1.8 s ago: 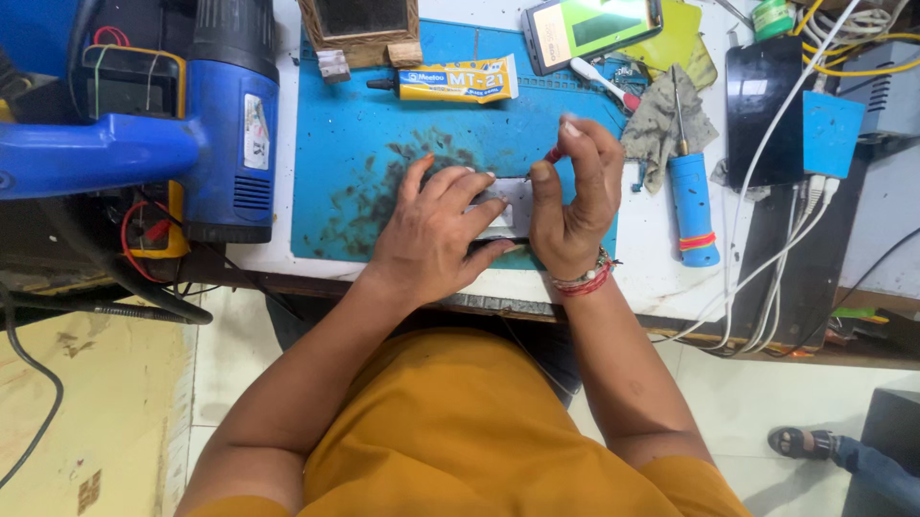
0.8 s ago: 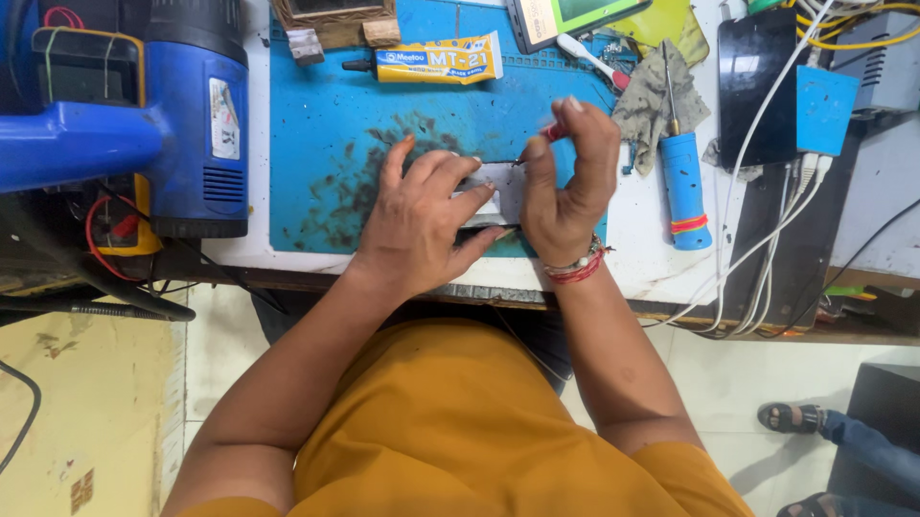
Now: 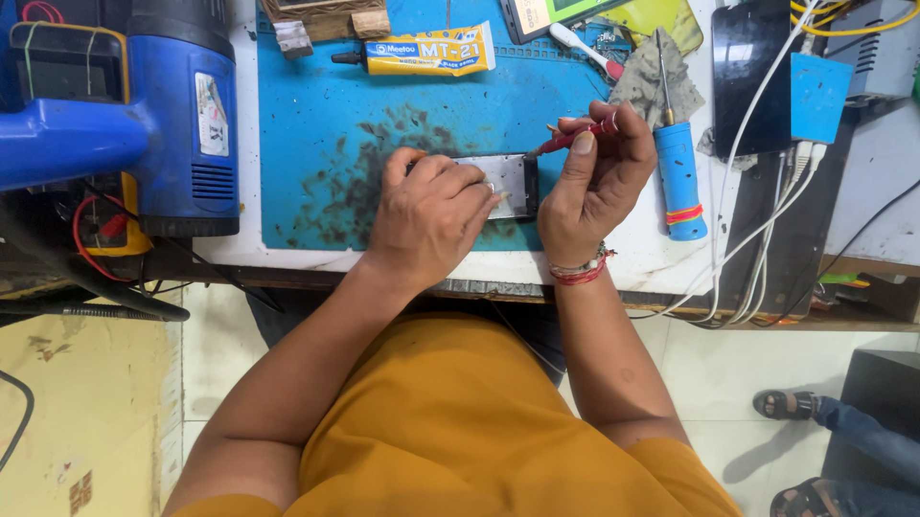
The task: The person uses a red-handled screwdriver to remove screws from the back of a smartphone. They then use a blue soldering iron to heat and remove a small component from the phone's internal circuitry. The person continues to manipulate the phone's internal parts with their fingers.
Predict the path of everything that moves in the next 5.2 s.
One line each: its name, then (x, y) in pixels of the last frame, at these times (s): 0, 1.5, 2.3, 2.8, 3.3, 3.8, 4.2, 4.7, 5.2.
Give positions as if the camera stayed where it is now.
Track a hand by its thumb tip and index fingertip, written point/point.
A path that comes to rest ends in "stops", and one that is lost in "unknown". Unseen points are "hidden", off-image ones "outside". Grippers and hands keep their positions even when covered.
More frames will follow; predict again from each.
red-handled screwdriver: (568, 138) (546, 133) (554, 123) (551, 131) (547, 136) (571, 153) (556, 158) (542, 167) (521, 154)
right hand: (585, 140)/(623, 109) (532, 127)/(547, 107) (555, 135)/(564, 99) (551, 132)/(561, 104) (565, 131)/(578, 90) (595, 156)/(633, 119) (570, 164)/(602, 128) (558, 168)/(590, 144) (525, 153)/(527, 131)

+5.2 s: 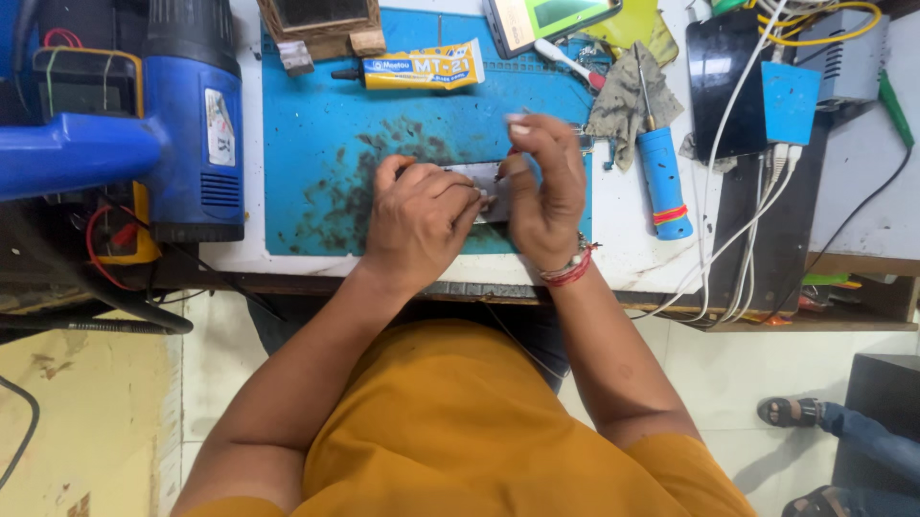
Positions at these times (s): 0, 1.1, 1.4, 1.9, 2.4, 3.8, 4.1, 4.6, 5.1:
red-handled screwdriver: (512, 155) (521, 141) (513, 141) (517, 165) (521, 160) (539, 193) (519, 191) (526, 182) (534, 173)
left hand: (480, 202)/(473, 200) (414, 454)/(414, 452) (501, 470)/(475, 442) (465, 209)/(456, 203) (476, 206)/(472, 204) (490, 201)/(483, 195) (488, 200)/(483, 194) (444, 117)/(438, 106) (476, 189)/(471, 176)
right hand: (515, 155)/(516, 134) (523, 152)/(534, 117) (508, 156)/(518, 123) (529, 156)/(532, 128) (543, 157)/(543, 122) (548, 194)/(574, 172) (519, 185)/(530, 172) (500, 190)/(517, 180) (529, 179)/(546, 158)

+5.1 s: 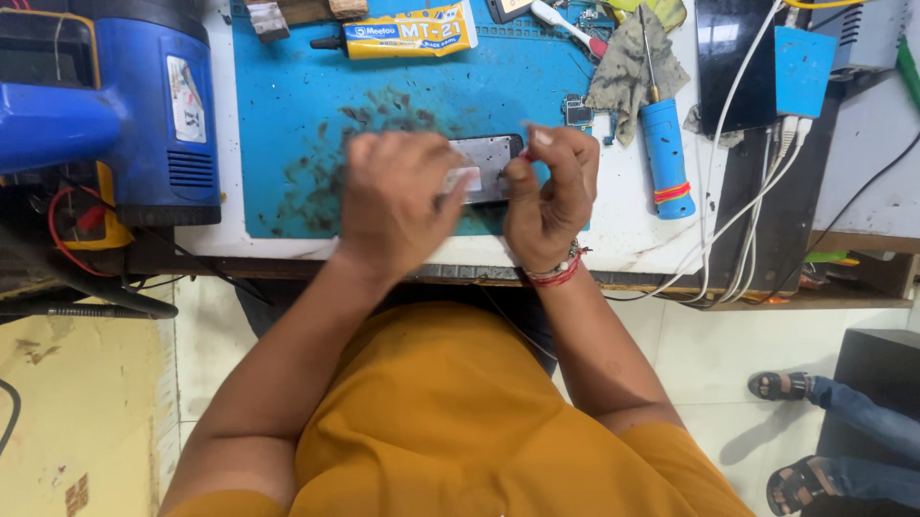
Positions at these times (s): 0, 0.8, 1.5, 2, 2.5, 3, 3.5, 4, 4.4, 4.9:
red-handled screwdriver: (525, 155) (531, 152) (548, 186) (521, 198) (515, 189) (515, 186) (524, 185) (557, 167) (585, 143) (571, 128)
left hand: (464, 172)/(457, 158) (491, 212)/(474, 183) (480, 196)/(478, 187) (478, 197)/(476, 186) (479, 197)/(476, 186) (477, 197)/(475, 186) (478, 198)/(475, 187) (486, 208)/(491, 185) (479, 200)/(477, 191) (416, 100)/(413, 85)
right hand: (520, 161)/(537, 138) (529, 160)/(546, 125) (570, 190)/(601, 161) (527, 201)/(546, 190) (522, 186)/(528, 173) (534, 176)/(531, 159) (545, 189)/(544, 163) (582, 169)/(623, 136) (609, 144)/(657, 116) (586, 125)/(625, 94)

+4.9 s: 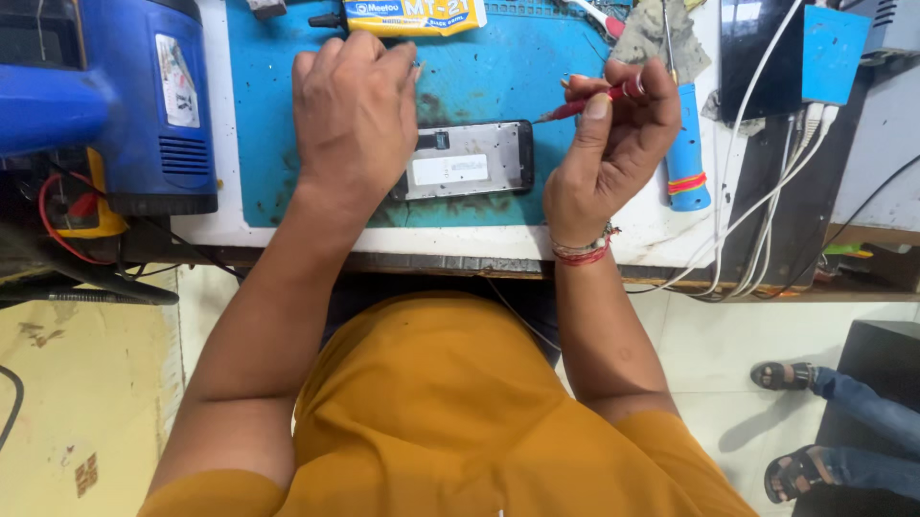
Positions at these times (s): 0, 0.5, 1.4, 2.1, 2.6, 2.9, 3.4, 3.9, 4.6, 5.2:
red-handled screwdriver: (582, 105) (560, 110) (552, 89) (558, 87) (566, 79) (575, 92) (568, 94) (534, 125) (486, 111) (486, 116)
left hand: (415, 73)/(411, 56) (495, 170)/(479, 161) (500, 201)/(491, 185) (502, 198)/(492, 182) (501, 199)/(490, 181) (503, 201)/(490, 182) (500, 198)/(488, 173) (482, 173)/(474, 158) (481, 190)/(469, 185) (480, 191)/(471, 186)
right hand: (599, 102)/(643, 67) (574, 106)/(609, 75) (571, 77)/(577, 39) (574, 87)/(581, 47) (564, 84)/(595, 37) (602, 85)/(641, 44) (595, 96)/(632, 57) (564, 118)/(599, 78) (507, 107)/(521, 73) (460, 120)/(490, 97)

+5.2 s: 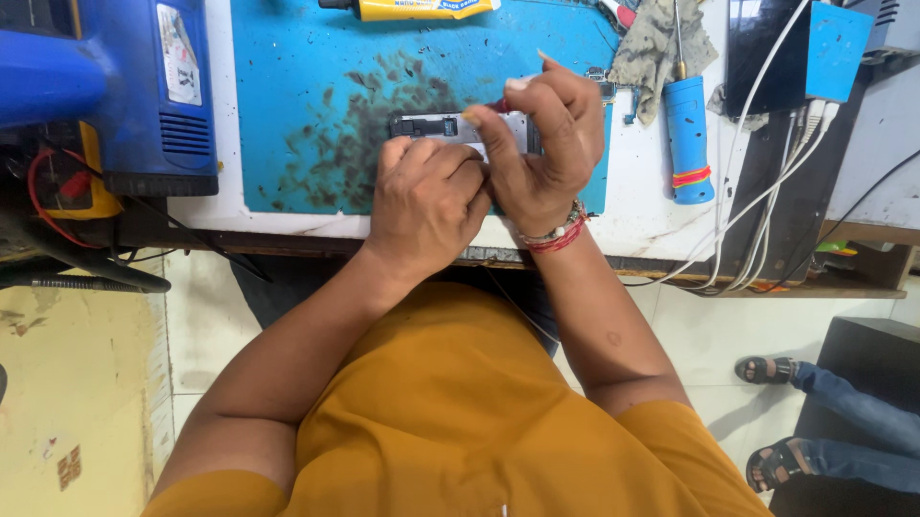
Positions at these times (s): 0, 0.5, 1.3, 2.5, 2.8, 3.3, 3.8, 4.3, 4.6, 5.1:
red-handled screwdriver: (502, 106) (475, 97) (490, 86) (502, 74) (501, 54) (556, 87) (566, 101) (575, 101) (556, 116) (581, 117)
opened smartphone: (464, 146) (466, 148) (464, 144) (496, 144) stops
left hand: (489, 183)/(480, 179) (462, 151)/(456, 154) (455, 196)/(420, 78) (478, 195)/(451, 73) (481, 196)/(450, 71) (479, 198)/(452, 79) (480, 183)/(464, 119) (478, 174)/(465, 128) (493, 154)/(489, 138) (489, 159)/(476, 157)
right hand: (474, 110)/(508, 87) (477, 77)/(481, 49) (496, 76)/(507, 34) (512, 65)/(535, 20) (489, 57)/(522, 1) (556, 84)/(617, 38) (559, 98)/(626, 62) (566, 101)/(641, 68) (557, 118)/(635, 78) (568, 122)/(640, 93)

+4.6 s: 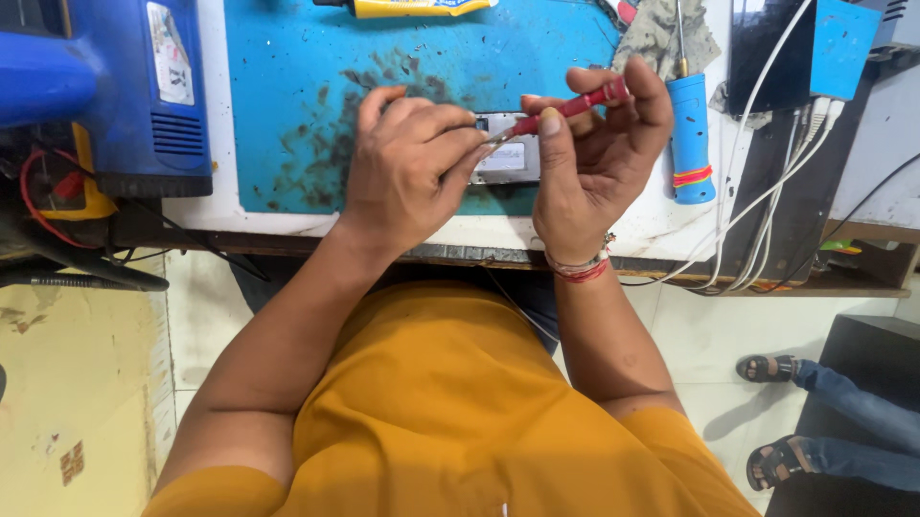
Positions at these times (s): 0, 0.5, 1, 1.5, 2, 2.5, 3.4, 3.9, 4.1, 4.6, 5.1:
red-handled screwdriver: (553, 115) (579, 116) (560, 123) (530, 116) (527, 114) (534, 108) (540, 101) (533, 111) (538, 90) (502, 100) hidden
left hand: (490, 153)/(486, 137) (486, 158)/(473, 156) (489, 167)/(471, 167) (489, 164)/(470, 165) (429, 68)/(421, 26) (493, 194)/(474, 101) (489, 195)/(469, 96) (479, 161)/(470, 133) (476, 154)/(463, 142) stops
right hand: (555, 116)/(633, 76) (566, 120)/(638, 91) (551, 125)/(618, 92) (543, 114)/(549, 91) (541, 110)/(554, 74) (561, 114)/(559, 72) (542, 105)/(557, 62) (558, 113)/(601, 69) (559, 91)/(599, 49) (519, 96)/(541, 59) (476, 60)/(496, 28)

